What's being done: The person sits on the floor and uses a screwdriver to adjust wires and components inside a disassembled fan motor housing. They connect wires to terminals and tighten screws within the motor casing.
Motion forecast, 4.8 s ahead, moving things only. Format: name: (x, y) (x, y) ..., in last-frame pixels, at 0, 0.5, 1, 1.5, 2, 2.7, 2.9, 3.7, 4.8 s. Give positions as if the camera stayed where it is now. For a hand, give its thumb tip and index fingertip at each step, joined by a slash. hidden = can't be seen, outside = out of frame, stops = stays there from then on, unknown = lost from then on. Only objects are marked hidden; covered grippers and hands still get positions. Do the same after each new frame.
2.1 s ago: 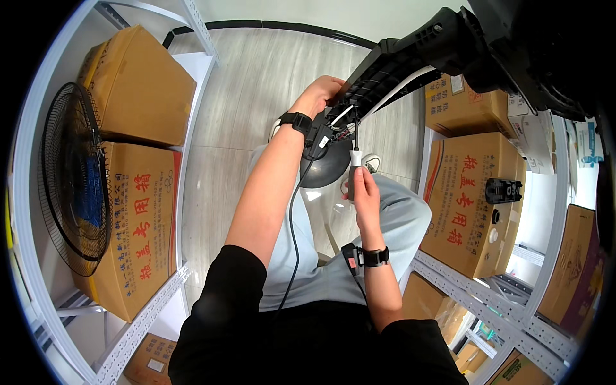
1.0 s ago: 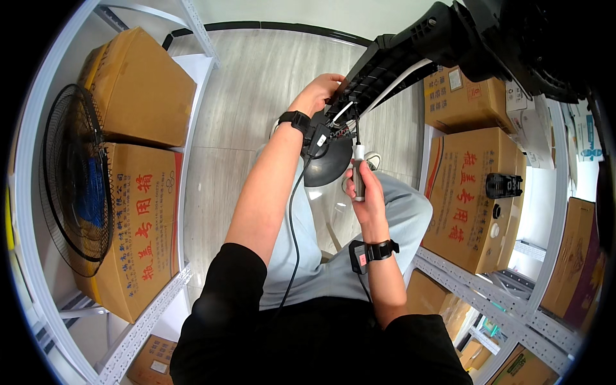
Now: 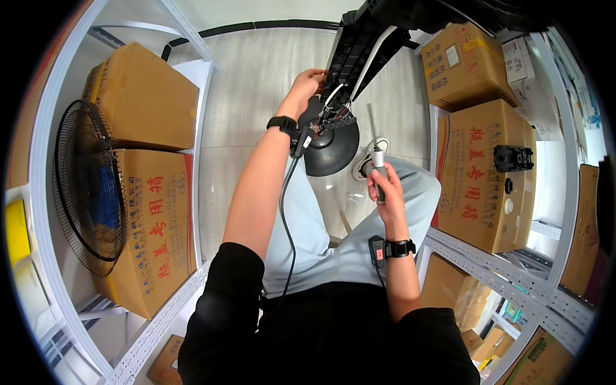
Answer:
gray and white screwdriver: (378, 160) (398, 167) (377, 169) (375, 170) (376, 139) (358, 115) (355, 102) (351, 80) (344, 83)
white timer switch with red wires: hidden (316, 132) (325, 150) (325, 146) (325, 142) hidden hidden hidden hidden
left hand: (324, 78)/(326, 73) (323, 118)/(314, 102) (326, 124)/(330, 109) (321, 121)/(331, 96) (326, 122)/(326, 105) (333, 123)/(333, 115) (335, 122)/(334, 115) (332, 120)/(334, 115) (353, 131)/(358, 126)
right hand: (376, 169)/(372, 165) (397, 176)/(390, 170) (375, 179)/(370, 174) (372, 180)/(368, 174) (381, 161)/(388, 143) (366, 127)/(373, 116) (364, 113)/(373, 101) (346, 75)/(368, 60) (341, 80)/(360, 62)

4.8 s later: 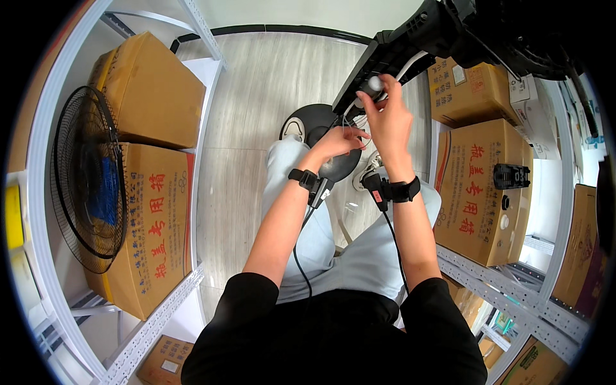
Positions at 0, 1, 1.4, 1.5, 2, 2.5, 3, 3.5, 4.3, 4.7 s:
gray and white screwdriver: (364, 97) (361, 106) (362, 106) (362, 106) (408, 133) (419, 173) (404, 175) (402, 175) (408, 193) (385, 165)
white timer switch with red wires: hidden hidden hidden hidden hidden (329, 157) (346, 167) (347, 158) (355, 160) (350, 170)
white power cable with thin wires: (346, 114) (348, 114) (349, 114) (348, 114) (344, 110) (333, 108) (335, 106) (335, 107) (340, 106) (340, 106)
left hand: (364, 144)/(368, 139) (351, 137)/(356, 132) (351, 138)/(354, 132) (349, 137)/(352, 130) (336, 137)/(340, 124) (342, 136)/(345, 130) (351, 145)/(353, 142) (353, 140)/(353, 141) (355, 142)/(361, 136) (354, 144)/(358, 138)
right hand: (361, 94)/(382, 79) (364, 106)/(377, 93) (364, 107)/(376, 93) (364, 107)/(377, 92) (434, 150)/(451, 154) (424, 199)/(414, 193) (403, 199)/(396, 193) (401, 199)/(394, 192) (391, 201)/(392, 190) (366, 168)/(368, 163)

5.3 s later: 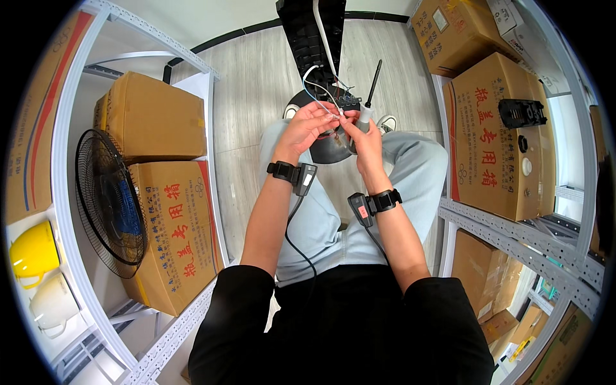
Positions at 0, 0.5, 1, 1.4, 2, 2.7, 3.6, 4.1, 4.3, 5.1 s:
gray and white screwdriver: (366, 115) (364, 112) (365, 110) (380, 124) (496, 175) (534, 199) (533, 179) (531, 171) stops
white timer switch with red wires: (338, 139) (332, 139) (327, 139) (328, 128) (314, 124) stops
left hand: (328, 115)/(332, 105) (328, 114)/(331, 106) (328, 112)/(330, 106) (325, 109)/(328, 104) (309, 106)/(312, 94) (303, 104)/(304, 93) stops
right hand: (343, 120)/(346, 115) (343, 117)/(344, 115) (343, 115)/(344, 114) (358, 129)/(360, 126) (480, 174)/(484, 170) (524, 194)/(533, 202) (523, 172)/(531, 173) (520, 165)/(527, 167) (521, 167)/(529, 169) (518, 170)/(528, 172)

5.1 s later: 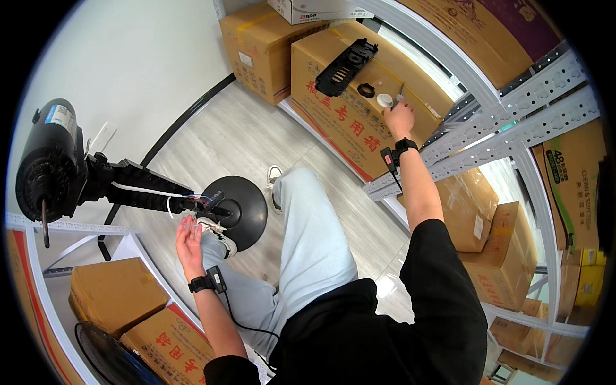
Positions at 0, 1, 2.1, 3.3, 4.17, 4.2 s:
black slotted control panel cover: (346, 67) (348, 67) (268, 216) (175, 277) stops
left hand: (186, 227)/(185, 217) (184, 233)/(182, 223) (173, 247)/(179, 235) (155, 289)/(160, 257) (157, 289)/(162, 263) (156, 288)/(162, 263)
right hand: (389, 108)/(400, 100) (339, 88)/(334, 87) (337, 238)/(322, 230) (228, 261)/(220, 257) (225, 228)/(224, 222) (223, 229)/(222, 222)

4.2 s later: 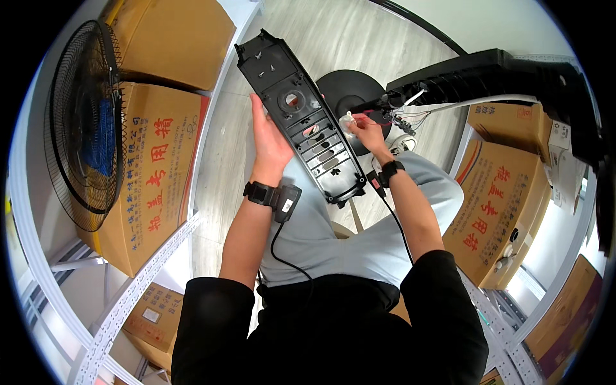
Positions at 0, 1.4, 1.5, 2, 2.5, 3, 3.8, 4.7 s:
gray and white screwdriver: (507, 255) (507, 255) (507, 255) (507, 255) (507, 255) (507, 255) (512, 254) (380, 136)
black slotted control panel cover: (301, 120) (341, 131) (341, 131) (341, 132) (337, 124) (326, 120) (326, 123) (353, 136)
white timer switch with red wires: (347, 123) (339, 111) (338, 111) (340, 111) (330, 98) (307, 86) (310, 90) (349, 111)
left hand: (251, 95)/(293, 84) (329, 107)/(339, 101) (331, 110)/(339, 102) (335, 111)/(342, 106) (330, 108)/(334, 97) (310, 92)/(321, 86) (308, 96)/(322, 90) (352, 116)/(346, 99)
right hand: (348, 125)/(351, 119) (345, 114)/(365, 111) (344, 115)/(365, 113) (346, 116)/(367, 116) (385, 138)/(377, 146) (492, 255)/(491, 256) (509, 247)/(506, 253) (394, 168)/(404, 156)

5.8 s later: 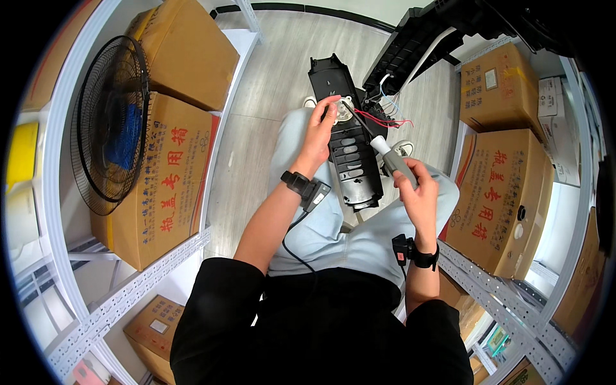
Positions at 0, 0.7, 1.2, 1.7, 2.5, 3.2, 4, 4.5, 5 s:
gray and white screwdriver: (381, 146) (376, 151) (384, 141) (386, 147) (356, 130) (344, 116) stops
right hand: (396, 173)/(400, 166) (390, 177)/(395, 168) (401, 165)/(412, 150) (407, 171)/(419, 154) (382, 146)/(385, 121) (359, 110)/(369, 90) (360, 109)/(374, 90) (368, 109)/(381, 96) (368, 105)/(388, 90)

